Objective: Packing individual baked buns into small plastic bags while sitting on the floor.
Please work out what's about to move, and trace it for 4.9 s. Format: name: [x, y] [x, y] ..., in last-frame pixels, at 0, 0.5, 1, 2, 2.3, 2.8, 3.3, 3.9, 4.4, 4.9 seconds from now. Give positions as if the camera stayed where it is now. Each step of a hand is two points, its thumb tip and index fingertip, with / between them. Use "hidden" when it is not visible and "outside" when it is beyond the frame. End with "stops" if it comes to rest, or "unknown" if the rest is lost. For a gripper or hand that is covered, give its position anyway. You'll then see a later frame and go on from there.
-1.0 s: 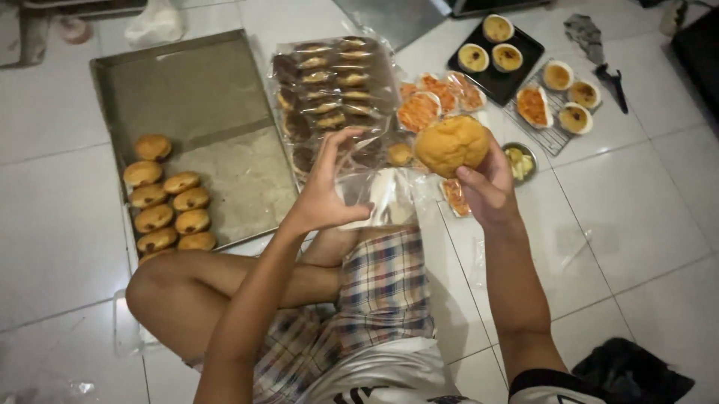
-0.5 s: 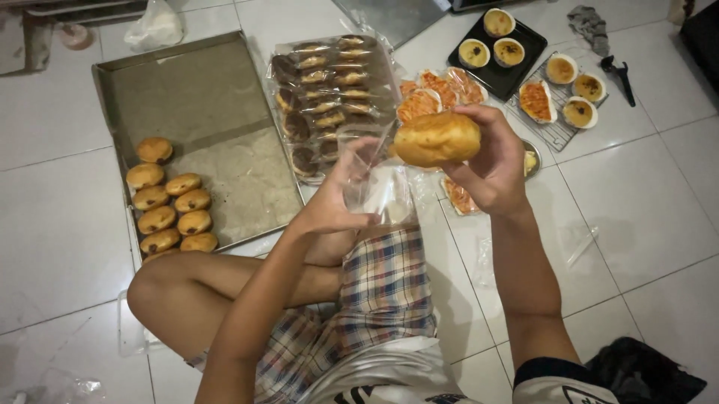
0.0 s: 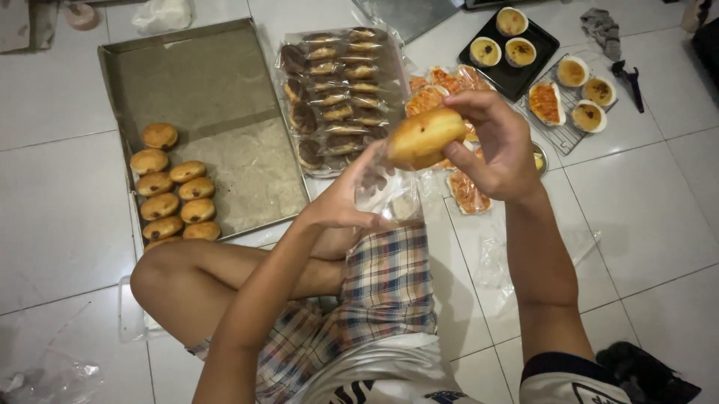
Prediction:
round golden bun: [426, 138] [451, 111] [439, 108] [435, 173] [435, 178] [432, 180] [417, 189] [409, 188] [406, 198] [394, 235]
small clear plastic bag: [388, 191] [393, 186] [394, 184] [403, 200] [404, 200] [401, 202] [408, 199] [408, 193] [407, 197] [396, 228]
left hand: [385, 224]/[392, 142] [379, 214]/[403, 144] [383, 223]/[409, 151] [400, 197]/[399, 184] [407, 189]/[413, 184] [399, 188]/[404, 176] [415, 204]/[414, 180] [406, 187]/[411, 168] [394, 175]/[415, 168] [381, 195]/[398, 190]
right hand: [444, 148]/[447, 100] [473, 128]/[470, 72] [457, 131]/[452, 88] [449, 183]/[449, 156] [444, 188]/[444, 170] [440, 192]/[443, 171] [439, 194]/[434, 168] [439, 186]/[435, 182] [446, 183]/[441, 185] [425, 218]/[419, 207]

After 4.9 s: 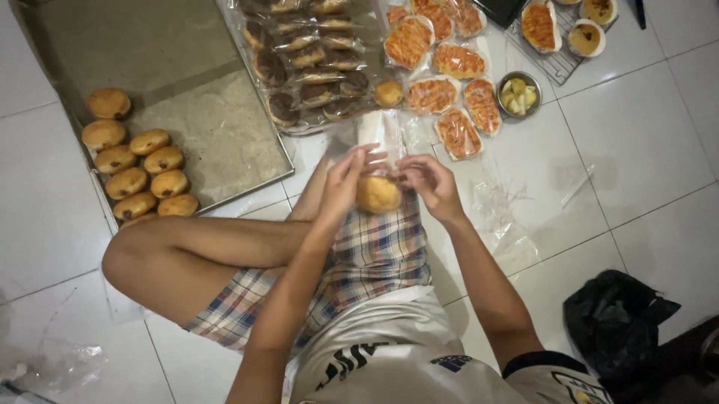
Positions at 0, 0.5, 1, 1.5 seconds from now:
round golden bun: [379, 194] [380, 198] [391, 177] [392, 167]
small clear plastic bag: [380, 186] [380, 187] [391, 163] [391, 152]
round golden bun: [389, 93] [389, 93] [386, 92] [407, 60]
left hand: [361, 152]/[379, 145] [367, 163]/[383, 158] [370, 146]/[370, 132] [367, 115]/[357, 101]
right hand: [410, 173]/[403, 161] [447, 143]/[447, 136] [389, 114]/[374, 84] [422, 55]/[402, 57]

